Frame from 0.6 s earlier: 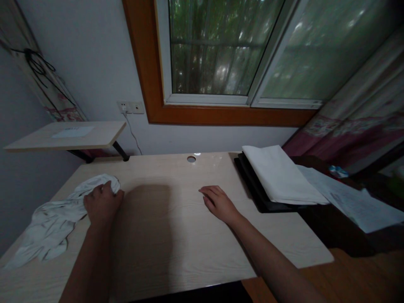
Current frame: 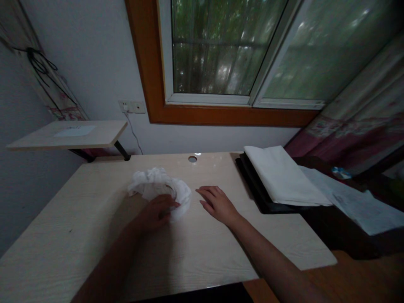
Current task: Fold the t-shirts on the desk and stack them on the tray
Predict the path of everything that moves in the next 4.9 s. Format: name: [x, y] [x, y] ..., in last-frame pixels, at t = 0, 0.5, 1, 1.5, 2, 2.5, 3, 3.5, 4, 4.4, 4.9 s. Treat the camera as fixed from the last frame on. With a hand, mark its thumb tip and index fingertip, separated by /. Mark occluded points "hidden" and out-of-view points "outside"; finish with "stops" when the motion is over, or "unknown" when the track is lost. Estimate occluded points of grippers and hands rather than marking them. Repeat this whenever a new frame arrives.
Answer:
crumpled white t-shirt: [160, 187] [182, 203] [180, 208] [193, 202] [188, 204] [198, 197] [190, 193] [192, 194] [188, 197] [181, 195] [183, 200]
left hand: [170, 215]/[178, 206] [168, 200]/[172, 191] [167, 199]/[168, 200] [177, 210]/[186, 198] [163, 196]/[170, 186] [189, 221]/[186, 215] [157, 191]/[156, 189] [153, 190]/[155, 190] [151, 188]/[152, 189] [145, 185]/[145, 186] [162, 194]/[157, 179]
right hand: [204, 202]/[197, 191] [203, 210]/[195, 209] [200, 213]/[191, 209] [203, 196]/[202, 179] [210, 192]/[208, 197] [220, 187]/[217, 195] [217, 190]/[219, 195] [221, 186]/[219, 177] [220, 187]/[216, 179] [202, 205]/[198, 192] [206, 200]/[201, 193]

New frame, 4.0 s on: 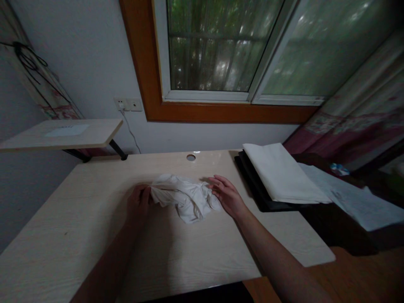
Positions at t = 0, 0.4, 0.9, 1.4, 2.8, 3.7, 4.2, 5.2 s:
crumpled white t-shirt: [186, 197] [179, 196] [181, 200] [186, 198] [193, 199] [174, 198] [180, 200] [180, 197]
left hand: [148, 188]/[149, 189] [142, 185]/[143, 186] [160, 194]/[154, 179] [173, 203]/[178, 197] [172, 204]/[179, 198] [144, 188]/[145, 182] [171, 212]/[168, 185] [141, 185]/[142, 184]
right hand: [219, 186]/[215, 178] [200, 205]/[196, 191] [205, 199]/[199, 192] [196, 230]/[179, 226] [218, 195]/[214, 188] [204, 208]/[199, 202] [197, 206]/[190, 202] [232, 185]/[232, 180]

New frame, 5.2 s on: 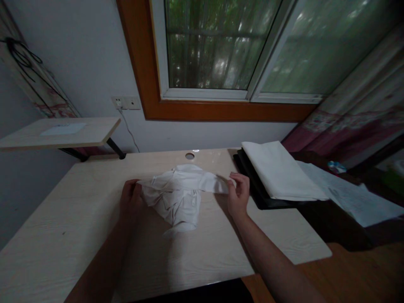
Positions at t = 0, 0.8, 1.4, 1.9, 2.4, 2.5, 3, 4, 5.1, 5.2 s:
crumpled white t-shirt: [179, 195] [175, 205] [178, 199] [171, 186] [173, 191] [176, 191] [188, 190] [189, 189] [185, 198] [186, 198]
left hand: [139, 184]/[140, 183] [140, 191]/[143, 194] [147, 198]/[156, 189] [132, 191]/[129, 178] [153, 200]/[151, 183] [154, 202]/[153, 185] [166, 209]/[172, 192] [164, 195]/[168, 187] [157, 192]/[156, 194] [157, 192]/[156, 194]
right hand: [231, 183]/[231, 179] [224, 180]/[221, 179] [195, 208]/[191, 206] [202, 201]/[200, 202] [206, 195]/[203, 192] [194, 208]/[189, 203] [176, 223]/[171, 215] [208, 189]/[210, 184] [222, 181]/[215, 176] [219, 183]/[211, 178]

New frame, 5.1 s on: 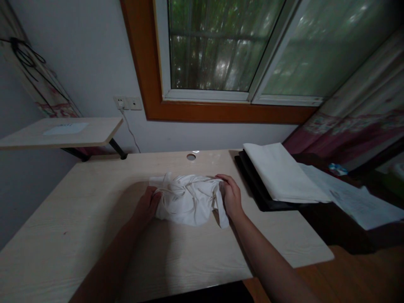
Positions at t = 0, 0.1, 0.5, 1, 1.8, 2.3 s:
crumpled white t-shirt: [187, 199] [188, 199] [187, 201] [188, 220] [196, 215] [171, 217]
left hand: [159, 193]/[158, 195] [159, 193]/[158, 195] [160, 193]/[163, 190] [159, 194]/[158, 199] [124, 226]/[130, 226] [95, 167]/[105, 167]
right hand: [225, 183]/[217, 177] [221, 185]/[213, 179] [201, 205]/[196, 194] [203, 204]/[202, 207] [245, 176]/[243, 177] [238, 151]/[236, 145]

